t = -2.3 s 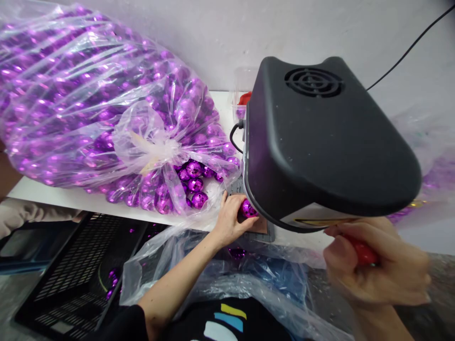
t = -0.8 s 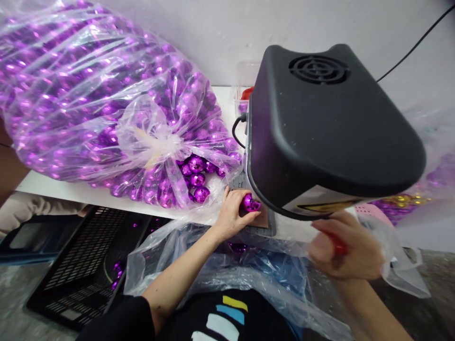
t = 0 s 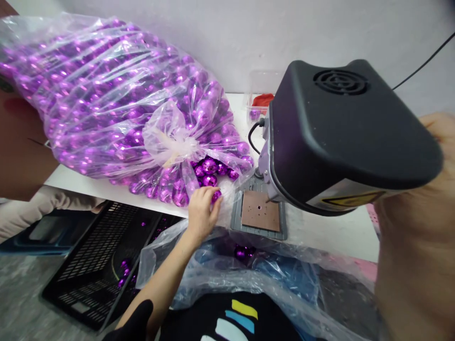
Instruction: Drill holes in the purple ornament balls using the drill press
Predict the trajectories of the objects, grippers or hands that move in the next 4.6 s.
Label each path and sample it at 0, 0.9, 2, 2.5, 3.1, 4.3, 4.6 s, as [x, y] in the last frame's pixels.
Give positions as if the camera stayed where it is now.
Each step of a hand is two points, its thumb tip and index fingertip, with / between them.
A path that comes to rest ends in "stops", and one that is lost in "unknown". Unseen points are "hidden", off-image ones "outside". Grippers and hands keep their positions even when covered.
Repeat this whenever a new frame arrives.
red drill press lever handle: hidden [431, 147] [432, 147] [432, 147] [430, 146] [397, 239] [364, 248]
purple ornament ball: [215, 196] [226, 184] [247, 206] [256, 201] [263, 206] [260, 209] [259, 210]
left hand: [223, 199]/[224, 191] [225, 189]/[229, 177] [248, 209]/[246, 191] [262, 210]/[258, 193] [270, 219]/[268, 199] [273, 217]/[268, 203] [273, 217]/[269, 203]
right hand: [395, 127]/[373, 143] [377, 125]/[372, 143] [380, 122]/[370, 143] [386, 123]/[372, 142] [386, 123]/[373, 145] [355, 219]/[357, 216] [338, 231]/[335, 228]

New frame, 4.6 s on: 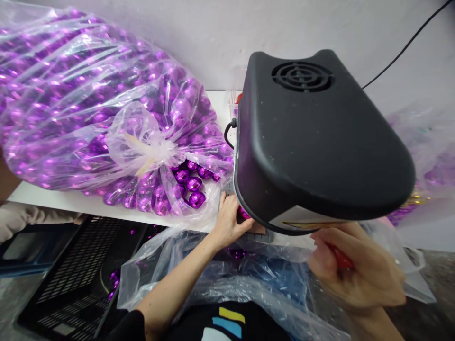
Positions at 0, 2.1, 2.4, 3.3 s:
red drill press lever handle: [340, 258] hidden [404, 147] [398, 148]
purple ornament ball: [197, 200] [199, 202] [200, 198] [241, 205]
left hand: [256, 220]/[253, 206] [207, 207]/[208, 198] [204, 203]/[203, 189] [246, 212]/[242, 200]
right hand: [315, 238]/[311, 235] [356, 133]/[342, 141] [344, 133]/[341, 143] [344, 126]/[341, 143]

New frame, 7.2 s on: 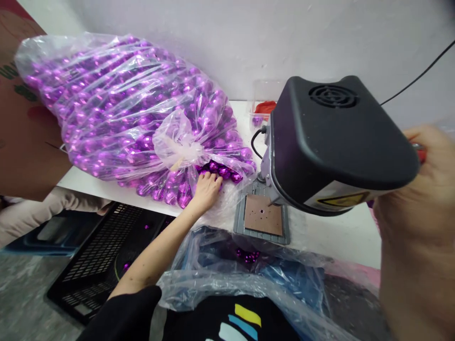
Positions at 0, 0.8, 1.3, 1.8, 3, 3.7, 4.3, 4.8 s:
red drill press lever handle: [420, 154] [416, 151] [416, 151] [424, 151] [371, 249] [352, 250] [395, 238] [424, 156]
purple ornament ball: hidden [256, 205] [261, 207] [266, 208] [265, 209] [265, 208] [265, 208] [259, 243]
left hand: [216, 187]/[222, 181] [263, 212]/[258, 197] [264, 216]/[263, 200] [271, 217]/[268, 200] [273, 219]/[267, 201] [273, 219]/[269, 202] [272, 218]/[268, 201] [258, 253]/[269, 227]
right hand: [372, 140]/[364, 147] [377, 130]/[364, 148] [380, 131]/[364, 147] [376, 134]/[367, 147] [336, 231]/[336, 231] [326, 234]/[323, 229] [350, 217]/[342, 212] [372, 142]/[366, 146]

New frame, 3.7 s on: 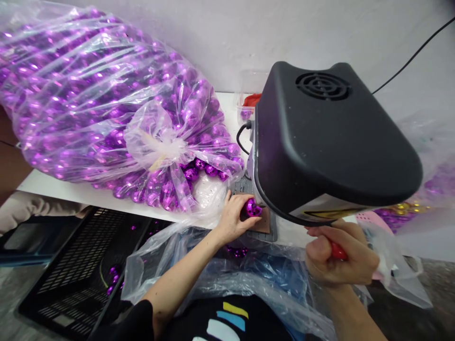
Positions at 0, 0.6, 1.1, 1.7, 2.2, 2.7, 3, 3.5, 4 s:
red drill press lever handle: [336, 250] [378, 242] [410, 157] [402, 154] [402, 152] [405, 153] stops
purple ornament ball: [252, 207] [253, 207] [246, 245] hidden hidden hidden hidden hidden hidden
purple ornament ball: hidden hidden hidden hidden [212, 167] [234, 213] [235, 212] [239, 206] [250, 205]
left hand: [261, 218]/[256, 200] [259, 217]/[256, 199] [245, 255]/[256, 227] [225, 159]/[215, 159] [223, 173]/[216, 159] [234, 215]/[236, 199] [237, 210]/[236, 205] [244, 209]/[240, 196] [256, 214]/[251, 197]
right hand: [311, 235]/[308, 230] [335, 221]/[327, 214] [359, 141]/[352, 145] [355, 138]/[349, 147] [359, 131]/[347, 146] [362, 129]/[348, 148] [368, 128]/[349, 149] stops

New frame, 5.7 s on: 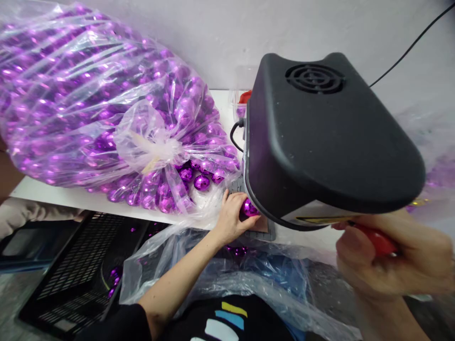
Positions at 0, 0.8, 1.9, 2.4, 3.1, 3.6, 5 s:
red drill press lever handle: [377, 242] [336, 253] [407, 194] [409, 175] [411, 149] [408, 148] [407, 147]
purple ornament ball: [250, 207] [248, 207] [249, 206] [235, 257] hidden hidden hidden
purple ornament ball: [201, 182] [201, 182] [201, 182] [201, 182] [222, 199] [231, 205] [249, 207]
left hand: [259, 218]/[253, 199] [259, 218]/[254, 199] [260, 214]/[252, 197] [233, 241]/[235, 216] [223, 206]/[224, 187] [232, 202]/[235, 194] [253, 215]/[250, 199]
right hand: [337, 222]/[336, 220] [313, 230]/[311, 231] [360, 187]/[350, 183] unknown

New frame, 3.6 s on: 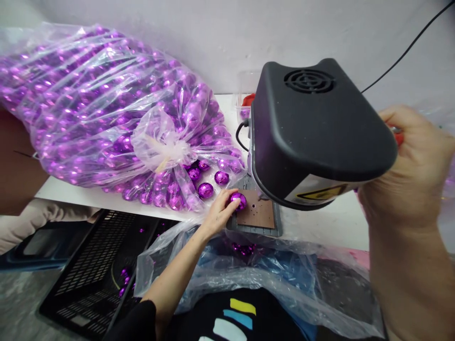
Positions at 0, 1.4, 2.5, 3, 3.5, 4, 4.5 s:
red drill press lever handle: [398, 137] [396, 136] [345, 238] [336, 239] [364, 205] [410, 152] [404, 145]
purple ornament ball: [237, 202] [256, 204] [255, 204] [255, 204] [256, 203] [243, 247] hidden
left hand: [239, 198]/[241, 191] [260, 212]/[256, 196] [263, 214]/[260, 198] [263, 215]/[257, 195] [263, 214]/[258, 195] [242, 256]/[253, 226] [216, 193]/[210, 181]
right hand: [350, 120]/[345, 139] [353, 119]/[344, 138] [323, 223]/[321, 223] [317, 224]/[310, 222] unknown

